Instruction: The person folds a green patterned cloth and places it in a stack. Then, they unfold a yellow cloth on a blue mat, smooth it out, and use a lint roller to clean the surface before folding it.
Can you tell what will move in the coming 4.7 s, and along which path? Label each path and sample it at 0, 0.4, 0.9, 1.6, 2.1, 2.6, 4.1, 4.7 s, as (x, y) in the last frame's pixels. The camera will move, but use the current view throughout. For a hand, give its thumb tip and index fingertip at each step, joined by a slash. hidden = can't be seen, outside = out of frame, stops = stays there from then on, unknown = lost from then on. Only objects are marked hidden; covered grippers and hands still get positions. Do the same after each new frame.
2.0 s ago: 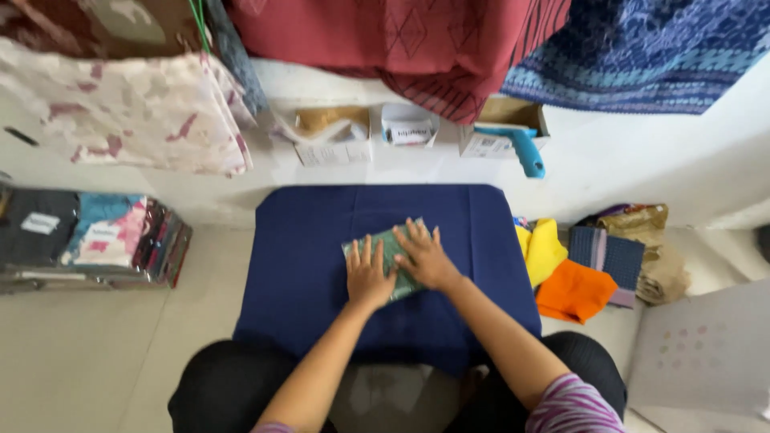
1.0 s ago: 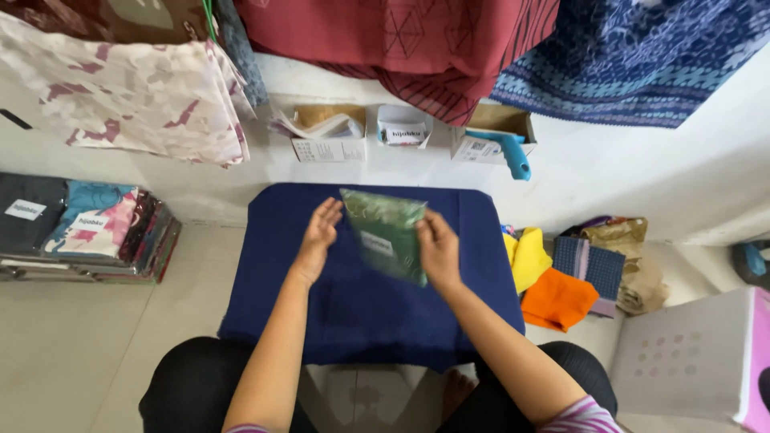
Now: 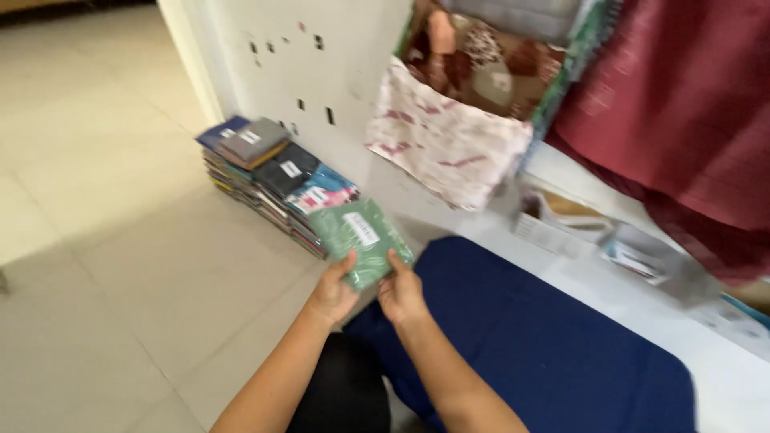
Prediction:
green patterned cloth in plastic wrap: (361, 242) (292, 228) (315, 194) (318, 193) stops
left hand: (351, 250)/(363, 236) (280, 238)/(284, 228) (307, 205)/(296, 211) (298, 212)/(291, 212) (403, 203)/(400, 199) (460, 236)/(462, 230) (431, 236)/(431, 231) (440, 243)/(441, 238)
right hand: (393, 253)/(389, 250) (411, 279)/(415, 264) (469, 321)/(471, 310) (464, 313)/(462, 305) (559, 330)/(554, 322) outside outside outside

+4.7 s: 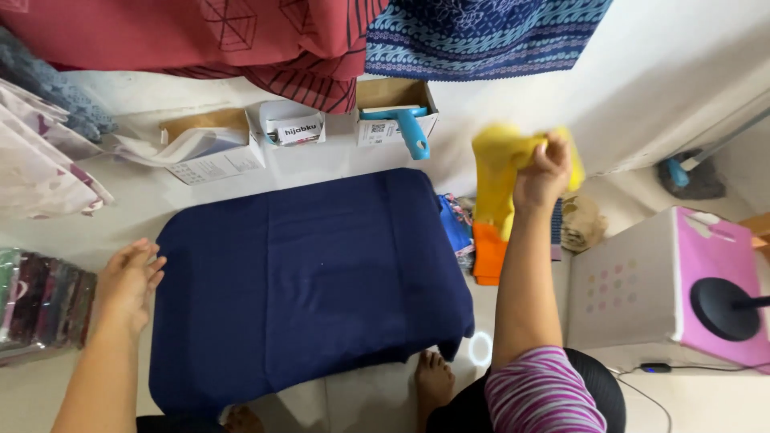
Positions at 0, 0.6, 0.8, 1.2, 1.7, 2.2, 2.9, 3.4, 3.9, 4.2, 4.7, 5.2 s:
yellow cloth: (503, 171) (312, 290) (316, 282) (318, 286) (315, 282) (296, 265) (303, 251) (312, 245) (277, 241) (258, 277) (294, 285) (282, 279)
left hand: (145, 252)/(145, 243) (244, 279)/(240, 267) (252, 329)/(252, 306) (255, 318)/(251, 316) (285, 328)/(289, 316) (194, 258)/(202, 258) (210, 279)/(212, 269) (237, 297)/(222, 256) (94, 294)/(29, 269) outside (138, 238)/(126, 234) (269, 370)/(273, 348)
right hand: (537, 148)/(551, 138) (359, 320)/(337, 313) (393, 289)/(382, 272) (411, 272)/(404, 253) (394, 253)/(390, 244) (397, 241)/(391, 235) (430, 158)/(424, 160) (458, 151)/(452, 153) (454, 146)/(446, 148) (424, 154)/(418, 158) (419, 178)/(418, 176) (418, 309)/(404, 294)

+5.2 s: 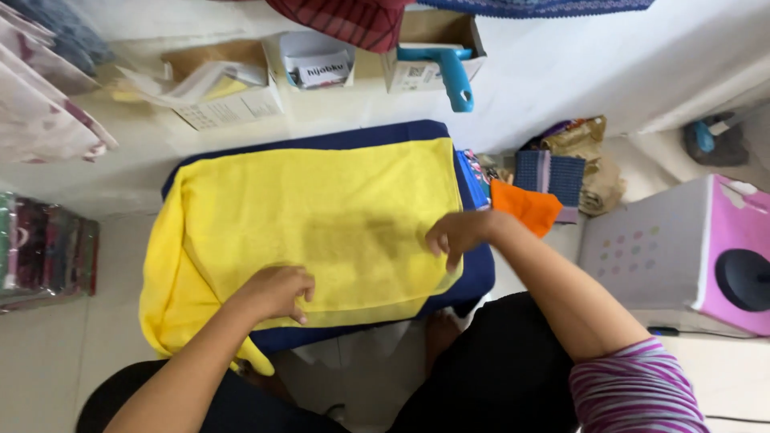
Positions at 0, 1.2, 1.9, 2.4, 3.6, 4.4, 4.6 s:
yellow cloth: (315, 235) (325, 242) (316, 245) (326, 242) (322, 236) (318, 242) (307, 256)
left hand: (300, 324)/(303, 303) (229, 184)/(224, 187) (318, 175)/(322, 174) (286, 138)/(293, 141) (269, 136)/(276, 138) (242, 131)/(250, 138) (284, 146)/(283, 150)
right hand: (455, 273)/(440, 256) (422, 145)/(426, 142) (393, 172)/(394, 165) (443, 196)/(423, 183) (435, 186)/(431, 167) (456, 153)/(445, 156) (437, 196)/(421, 188)

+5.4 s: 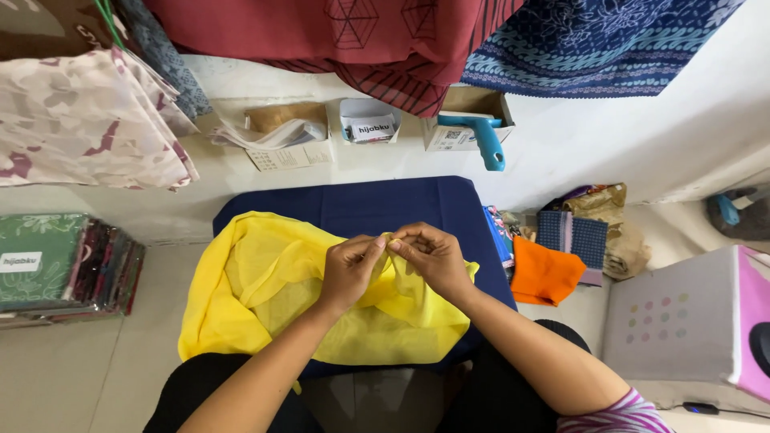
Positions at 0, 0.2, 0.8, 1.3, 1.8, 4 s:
yellow cloth: (315, 292) (315, 290) (342, 299) (345, 299) (344, 297) (373, 250)
left hand: (383, 243)/(392, 251) (387, 248)/(399, 253) (369, 244)/(373, 235) (401, 262)/(398, 251) (407, 264)/(390, 263) (84, 282)/(109, 259)
right hand: (393, 247)/(393, 237) (396, 245)/(398, 234) (448, 201)/(450, 196) (455, 202)/(452, 199) (457, 199)/(457, 197) (748, 189)/(721, 173)

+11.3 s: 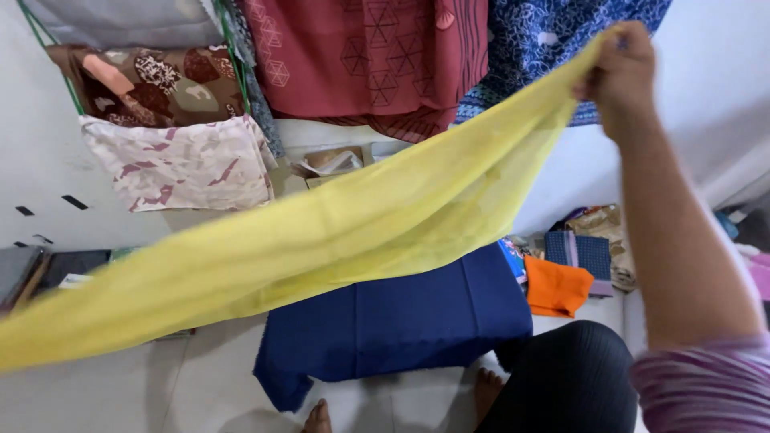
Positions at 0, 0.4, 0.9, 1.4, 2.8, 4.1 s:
yellow cloth: (337, 235) (326, 248) (300, 305) (376, 349) (367, 332) (402, 365)
right hand: (605, 41)/(608, 36) (496, 15)/(492, 8) (428, 77)/(426, 76) (456, 246)/(458, 241) (474, 251)/(481, 243) outside

